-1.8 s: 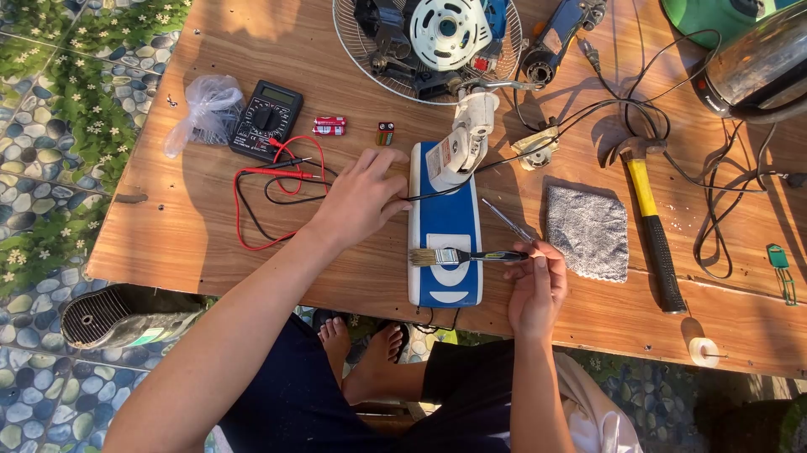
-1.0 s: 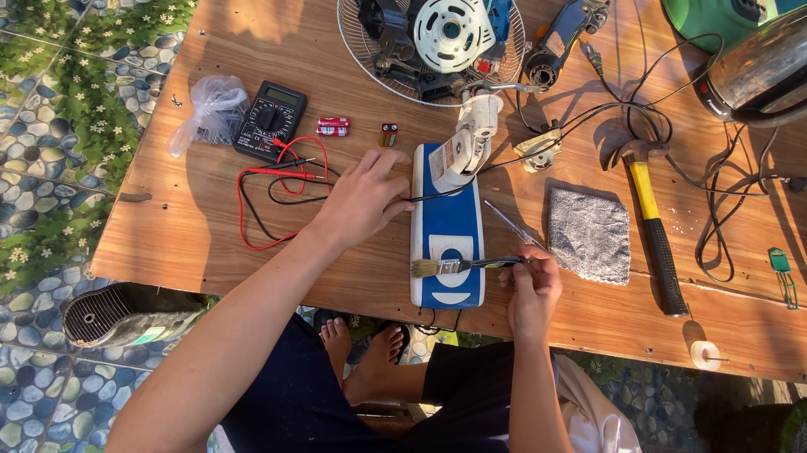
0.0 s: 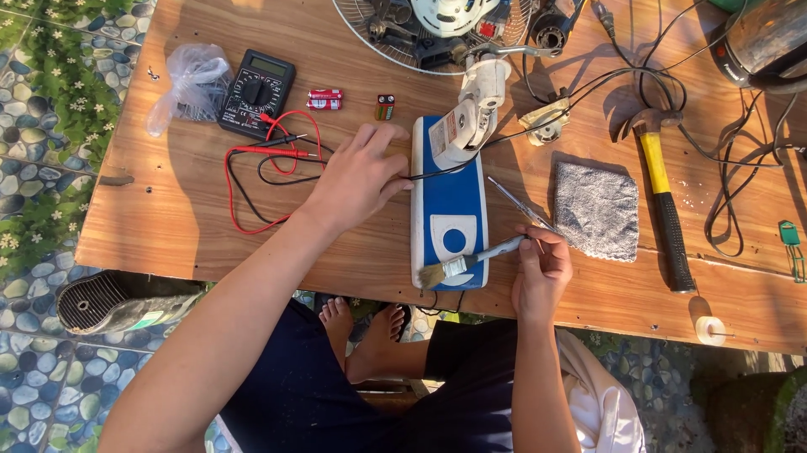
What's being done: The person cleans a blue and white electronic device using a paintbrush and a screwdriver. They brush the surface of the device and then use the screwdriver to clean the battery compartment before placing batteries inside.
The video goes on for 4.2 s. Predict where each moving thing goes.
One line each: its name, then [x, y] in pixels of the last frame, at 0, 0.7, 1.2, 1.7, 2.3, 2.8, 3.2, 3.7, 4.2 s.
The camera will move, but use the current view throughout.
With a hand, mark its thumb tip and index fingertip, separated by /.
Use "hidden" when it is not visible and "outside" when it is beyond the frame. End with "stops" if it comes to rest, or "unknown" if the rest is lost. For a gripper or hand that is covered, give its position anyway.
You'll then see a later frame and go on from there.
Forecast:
paintbrush with black handle: [475, 258] [476, 227] [482, 195] [476, 191] [477, 181] [478, 185] [478, 200] [480, 205] [477, 212]
right hand: [525, 241]/[531, 235] [538, 229]/[533, 224] [548, 206]/[536, 209] [536, 185]/[527, 201] [534, 190]/[533, 183] [532, 191]/[533, 183] [539, 193]/[539, 180] [531, 206]/[550, 189] [530, 207]/[550, 186]

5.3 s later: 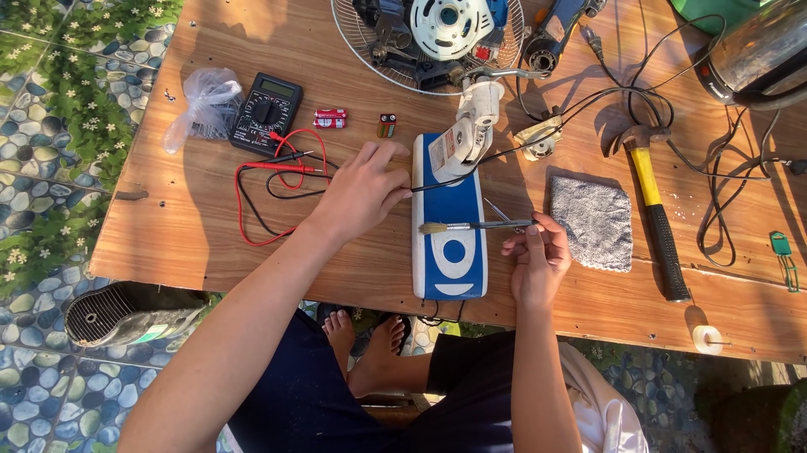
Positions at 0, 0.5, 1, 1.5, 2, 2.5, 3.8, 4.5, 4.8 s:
paintbrush with black handle: [478, 225] [479, 235] [480, 243] [473, 247] [476, 253] [472, 250] [467, 217] [480, 217] [479, 220]
right hand: [532, 230]/[536, 218] [540, 225]/[532, 221] [533, 234]/[533, 230] [532, 245]/[534, 238] [527, 248]/[529, 242] [509, 253]/[522, 236] [514, 246]/[517, 237] [535, 245]/[535, 234] [533, 246]/[530, 236]

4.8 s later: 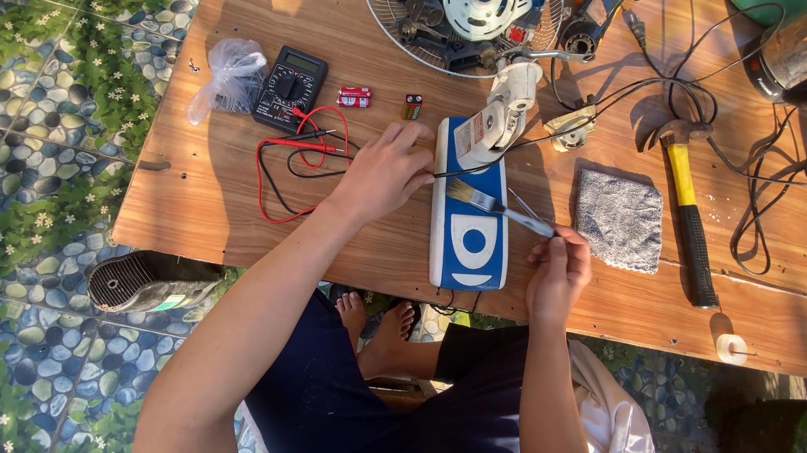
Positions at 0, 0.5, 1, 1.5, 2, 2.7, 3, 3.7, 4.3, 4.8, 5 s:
paintbrush with black handle: [503, 210] [501, 226] [483, 218] [474, 219] [466, 230] stops
left hand: [427, 176]/[423, 173] [427, 178]/[423, 177] [459, 210]/[465, 199] [444, 217]/[454, 208] [444, 242]/[444, 219] [443, 240]/[444, 216] [437, 232]/[438, 215] [438, 232]/[444, 209] [439, 228]/[437, 212] [440, 230]/[444, 210] [439, 231]/[444, 209]
right hand: [558, 241]/[556, 230] [562, 244]/[560, 231] [533, 241]/[538, 228] [525, 238]/[524, 231] [514, 240]/[515, 228] [519, 242]/[518, 231] stops

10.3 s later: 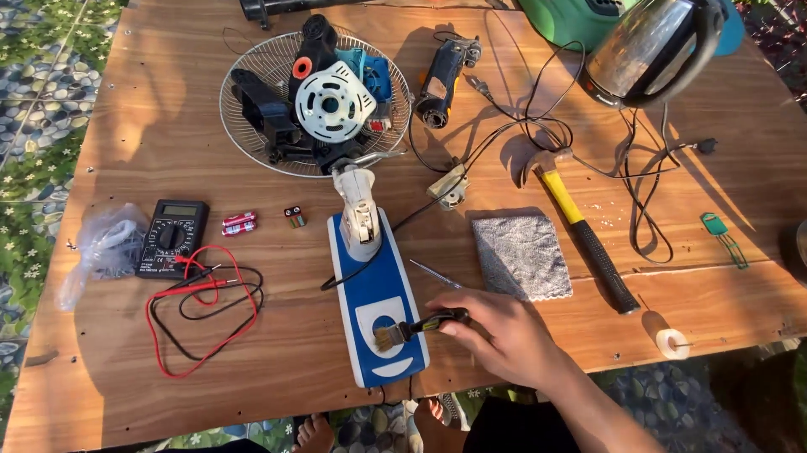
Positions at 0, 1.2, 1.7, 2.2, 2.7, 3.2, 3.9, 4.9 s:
paintbrush with black handle: [419, 327] [402, 305] [404, 305] [411, 296] [412, 298] [409, 301] [412, 317] [420, 323]
left hand: [314, 414]/[316, 422] [350, 328]/[359, 356] [353, 330]/[361, 355] [352, 333]/[360, 357] [354, 335]/[365, 357] [346, 327]/[361, 351] [342, 329]/[360, 345] [337, 344]/[360, 344]
right hand: [446, 327]/[435, 306] [447, 289]/[435, 286] [448, 292]/[434, 288] [451, 296]/[441, 284] [454, 297]/[444, 285] [449, 309]/[441, 290] [448, 314]/[439, 302] [455, 314]/[445, 301]

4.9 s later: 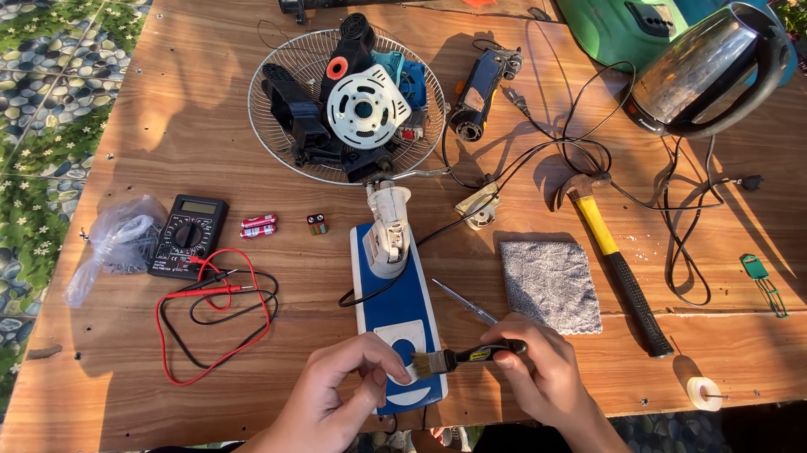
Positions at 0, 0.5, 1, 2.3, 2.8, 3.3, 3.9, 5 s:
paintbrush with black handle: [463, 357] [465, 329] [463, 352] [436, 352] [500, 269] [555, 269] [494, 289] [432, 324]
9-volt battery: [318, 224] [318, 224] [318, 224] [318, 224] [321, 230] [331, 239] [329, 256] [293, 254]
left hand: [378, 377]/[404, 380] [378, 374]/[403, 378] [372, 366]/[396, 373] [266, 259]/[265, 229] [322, 249]/[319, 217] [330, 244]/[326, 223] [325, 261]/[340, 233] [299, 262]/[300, 241]
right hand: [504, 352]/[490, 334] [500, 350]/[493, 332] [501, 355]/[499, 332] [478, 383]/[460, 363] [515, 310]/[517, 299] [561, 292]/[569, 274] [557, 305]/[543, 295] [480, 323]/[475, 312]

